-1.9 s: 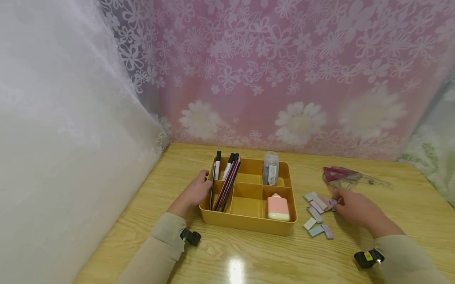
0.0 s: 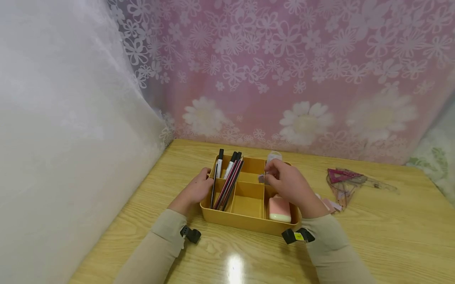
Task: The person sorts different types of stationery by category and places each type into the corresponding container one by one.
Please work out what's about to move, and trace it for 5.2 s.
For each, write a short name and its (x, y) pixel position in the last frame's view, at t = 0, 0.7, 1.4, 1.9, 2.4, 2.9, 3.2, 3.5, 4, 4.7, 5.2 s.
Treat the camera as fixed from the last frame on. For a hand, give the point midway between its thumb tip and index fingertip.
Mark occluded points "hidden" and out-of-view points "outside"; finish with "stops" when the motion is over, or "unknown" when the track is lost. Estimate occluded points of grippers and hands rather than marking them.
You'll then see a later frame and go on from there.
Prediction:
small purple eraser: (262, 179) (251, 212) stops
small lavender eraser: (335, 208) (335, 208) (335, 208) (335, 208) (335, 203) (316, 191) (292, 190) (269, 191) (259, 215) stops
right hand: (269, 175) (275, 176) (325, 191) (339, 205) (337, 204) (320, 194) (298, 193) (277, 195) (265, 195) (305, 179) (318, 187)

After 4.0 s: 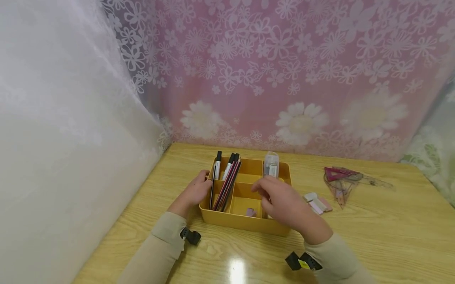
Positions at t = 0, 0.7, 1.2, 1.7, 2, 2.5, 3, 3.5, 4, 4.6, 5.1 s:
pale gray eraser: (311, 196) (311, 196) (311, 196) (308, 197) (308, 196) (307, 192) (298, 182) (270, 192) (256, 201) hidden hidden
right hand: (262, 195) (300, 177) (314, 186) (311, 198) (312, 199) (312, 193) (302, 184) (276, 195) (261, 205) (259, 203) (276, 191)

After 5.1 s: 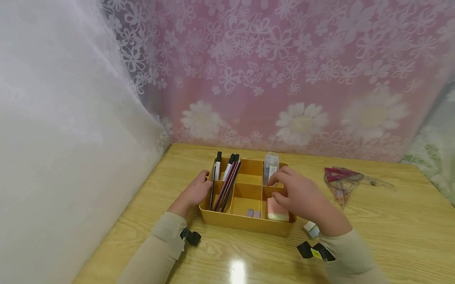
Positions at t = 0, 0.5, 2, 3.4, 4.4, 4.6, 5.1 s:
long white eraser: hidden hidden (314, 197) (245, 214) stops
right hand: (276, 191) (304, 189) (314, 196) (254, 197) (309, 187) (317, 192) (324, 206)

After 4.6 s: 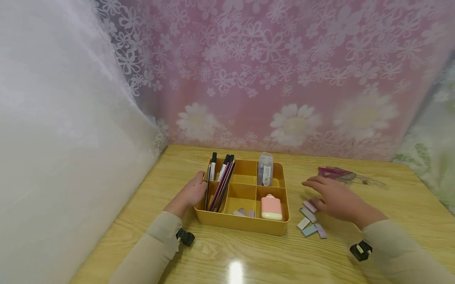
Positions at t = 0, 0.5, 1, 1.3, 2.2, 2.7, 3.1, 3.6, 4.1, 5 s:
dusty pink eraser: hidden (319, 205) (318, 204) (316, 196) (260, 191) (247, 191) (244, 204) stops
right hand: (310, 191) (317, 205) (315, 204) (314, 197) (262, 192) (248, 189) (262, 189) (294, 191) (310, 202) (309, 207)

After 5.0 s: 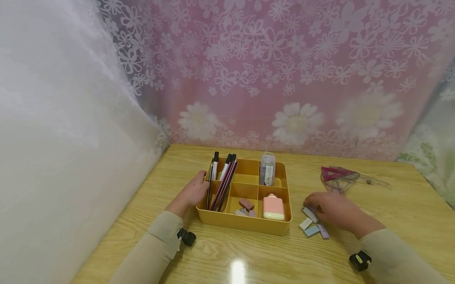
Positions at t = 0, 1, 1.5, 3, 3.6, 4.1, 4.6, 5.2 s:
long lilac eraser: (311, 207) (265, 196) (252, 199) (244, 212) stops
long gray eraser: (309, 215) hidden hidden (309, 214) (311, 215) (312, 215) (310, 213) (293, 196)
right hand: (311, 207) (267, 198) (252, 201) (310, 212) (308, 215) (309, 216) (309, 215) (294, 198)

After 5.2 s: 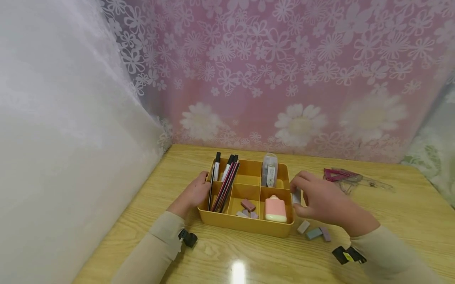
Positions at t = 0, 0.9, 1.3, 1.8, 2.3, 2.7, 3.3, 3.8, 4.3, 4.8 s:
long gray eraser: (296, 198) (240, 209) stops
cream white eraser: (303, 227) (303, 227) (303, 227) (303, 227) (303, 227) (304, 225) (308, 213) (290, 202) (258, 202) (251, 209)
right hand: (297, 200) (256, 204) (269, 201) (298, 204) (305, 218) (305, 226) (310, 213) (294, 204) (262, 203) (252, 202)

